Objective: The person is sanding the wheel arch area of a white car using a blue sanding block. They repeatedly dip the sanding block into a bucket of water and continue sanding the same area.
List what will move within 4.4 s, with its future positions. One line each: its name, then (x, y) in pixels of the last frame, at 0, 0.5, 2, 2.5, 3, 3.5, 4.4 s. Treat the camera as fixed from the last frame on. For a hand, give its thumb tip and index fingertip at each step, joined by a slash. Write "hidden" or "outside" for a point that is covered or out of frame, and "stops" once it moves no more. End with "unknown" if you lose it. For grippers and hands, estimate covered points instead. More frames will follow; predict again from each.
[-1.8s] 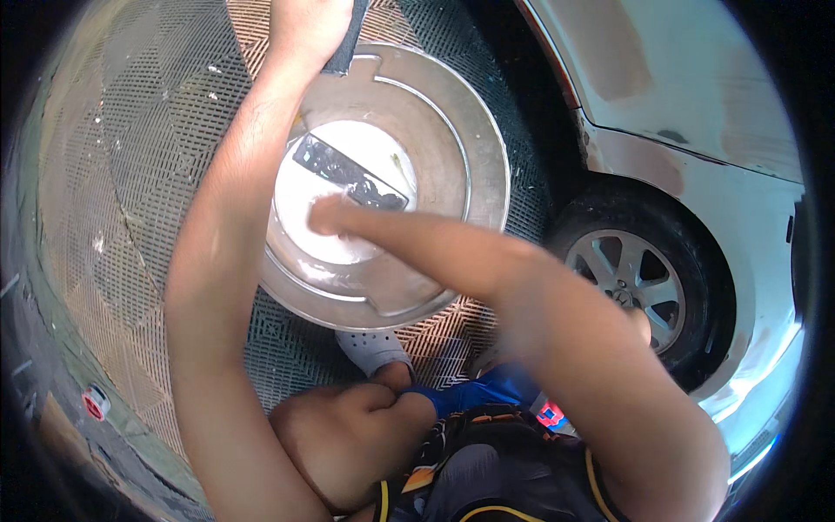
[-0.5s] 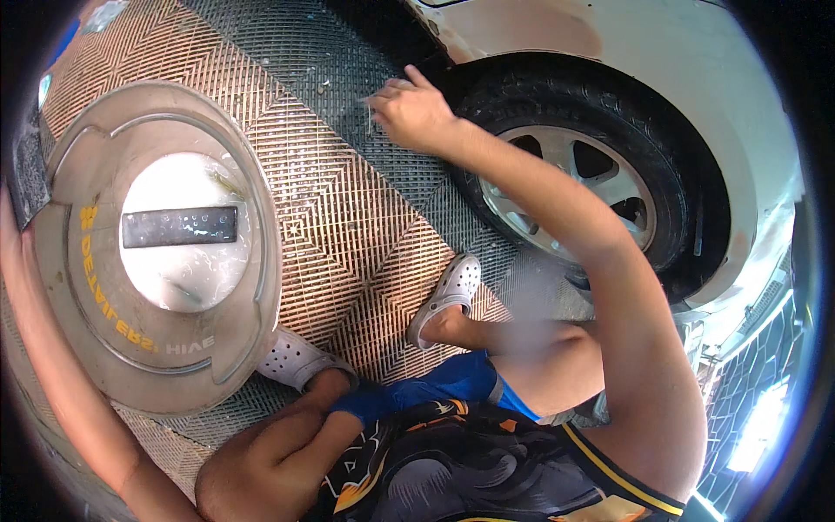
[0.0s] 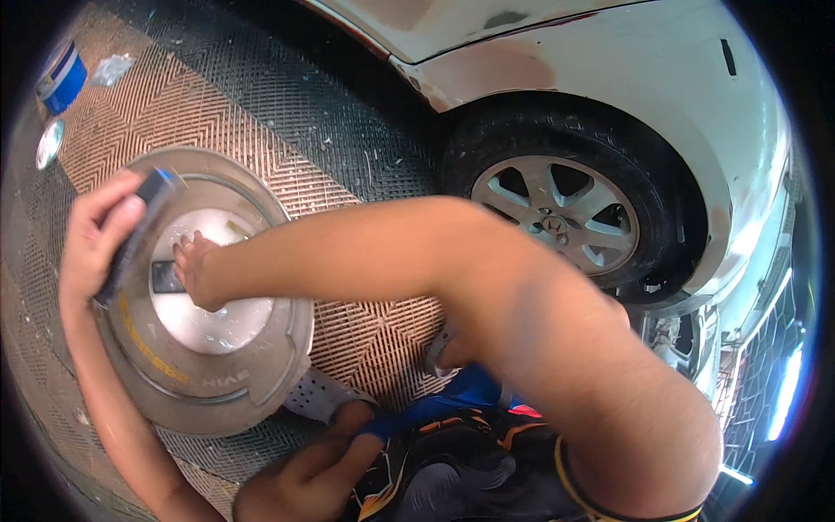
blue sanding block with black sandpaper: (138, 232) (152, 256) hidden (183, 241) (406, 153) (450, 166) (508, 65)
left hand: (120, 211)/(126, 185) (163, 239)/(167, 219) (180, 282)/(176, 264) (184, 251)/(177, 211) (406, 189)/(428, 122) (434, 185)/(464, 156) (479, 62)/(520, 82)
right hand: (198, 307)/(178, 278) (185, 318)/(177, 280) (371, 212)/(365, 180) (408, 174)/(405, 142) (410, 159)/(381, 158) (464, 163)/(439, 153) (488, 206)/(462, 208)

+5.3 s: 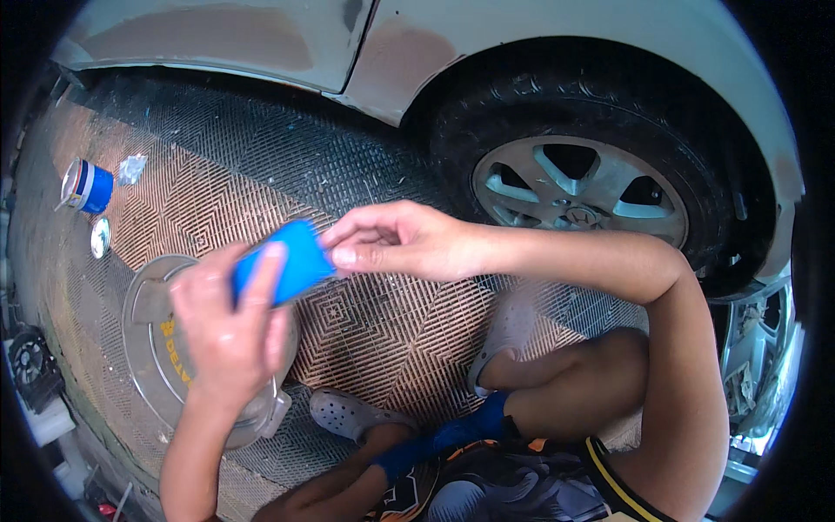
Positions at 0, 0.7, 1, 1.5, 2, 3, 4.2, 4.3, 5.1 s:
blue sanding block with black sandpaper: (282, 266) (233, 309) (224, 318) (328, 148) (389, 102) (382, 172) (376, 127) (379, 113) (390, 86)
left hand: (266, 307)/(269, 251) (265, 318)/(258, 290) (222, 306)/(214, 293) (313, 127)/(284, 118) (350, 91)/(347, 90) (384, 191)/(342, 157) (412, 125)/(349, 103) (394, 105)/(333, 94) (389, 63)/(382, 71)
right hand: (347, 264)/(327, 249) (444, 59)/(453, 51) (447, 78)/(451, 63) (420, 66)/(423, 56) (486, 52)/(459, 46) (414, 146)/(403, 141) (484, 68)/(466, 54) (497, 43)/(475, 37) (530, 34)/(505, 17)

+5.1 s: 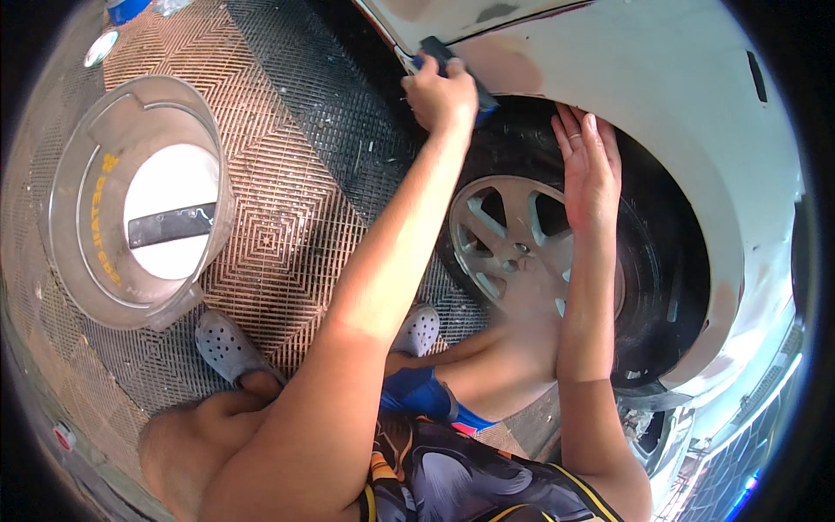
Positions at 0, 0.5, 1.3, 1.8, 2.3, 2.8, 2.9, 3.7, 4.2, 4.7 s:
blue sanding block with black sandpaper: (457, 81) (442, 80) (420, 78) (410, 83) (455, 79) (442, 90) (418, 90) (437, 76) (471, 62) (459, 85)
left hand: (472, 65)/(458, 67) (460, 82)/(429, 59) (428, 73)/(411, 62) (415, 71)/(396, 63) (450, 66)/(428, 57) (444, 78)/(424, 62) (425, 74)/(405, 66) (448, 69)/(429, 63) (486, 64)/(465, 50) (464, 69)/(446, 66)

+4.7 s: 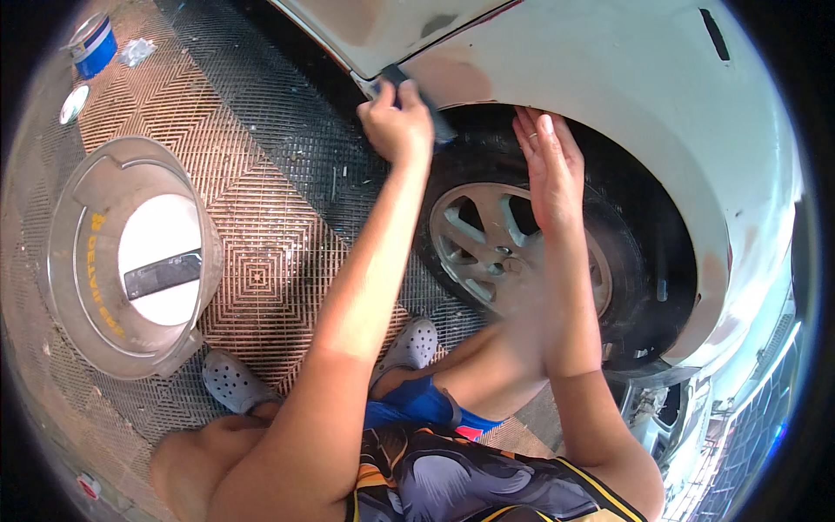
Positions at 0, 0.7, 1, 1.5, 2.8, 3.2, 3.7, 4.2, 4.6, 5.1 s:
blue sanding block with black sandpaper: (415, 102) (403, 103) (387, 112) (391, 101) (466, 75) (431, 77) (459, 79) (385, 104) (437, 86) (410, 89)
left hand: (417, 85)/(400, 84) (405, 87)/(383, 78) (389, 101)/(366, 88) (396, 93)/(369, 80) (484, 86)/(455, 50) (452, 80)/(425, 60) (483, 86)/(453, 59) (398, 96)/(374, 88) (442, 86)/(416, 71) (425, 96)/(398, 72)

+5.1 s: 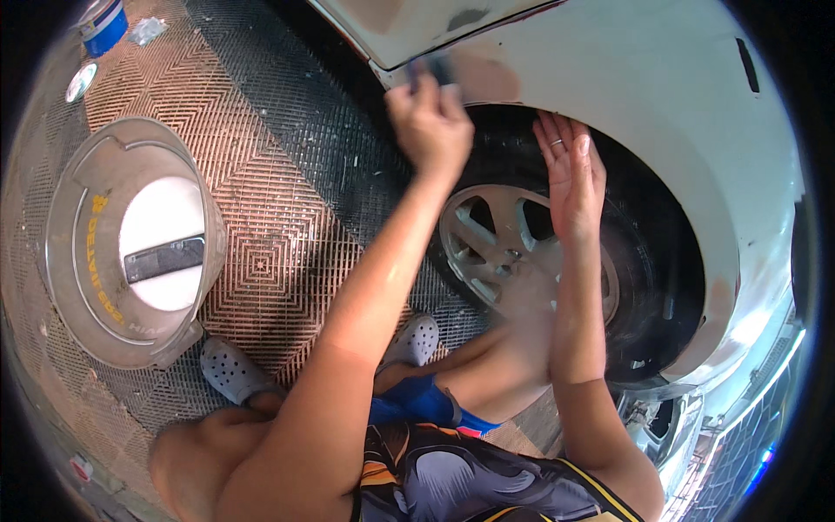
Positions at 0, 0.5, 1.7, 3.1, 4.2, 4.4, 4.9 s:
blue sanding block with black sandpaper: (436, 81) (468, 78) hidden (516, 65) (458, 72) (441, 76) (444, 99)
left hand: (451, 90)/(425, 63) (484, 80)/(459, 66) unknown
right hand: (582, 132)/(564, 102) (586, 132)/(565, 101) (420, 168)/(424, 120) (617, 113)/(555, 80) (613, 119)/(562, 87) stops

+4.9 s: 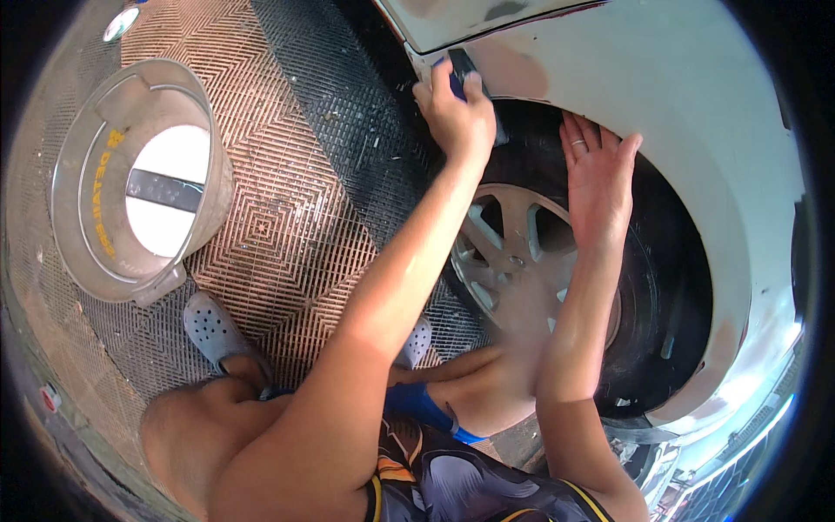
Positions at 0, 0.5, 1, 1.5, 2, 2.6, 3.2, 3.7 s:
blue sanding block with black sandpaper: (470, 89) (434, 79) (453, 72) (525, 60) (465, 67) (528, 56) (534, 64) (437, 81)
left hand: (455, 74)/(435, 61) (438, 74)/(419, 63) (456, 67)/(437, 54) (529, 65)/(502, 46) (497, 67)/(473, 51) (553, 74)/(530, 40) (535, 76)/(513, 57) (445, 76)/(424, 65)
right hand: (641, 132)/(595, 96) (641, 136)/(594, 98) (645, 137)/(594, 97) (646, 143)/(590, 97) (651, 144)/(593, 94) (659, 148)/(580, 98) (665, 160)/(596, 112) (668, 157)/(596, 109)

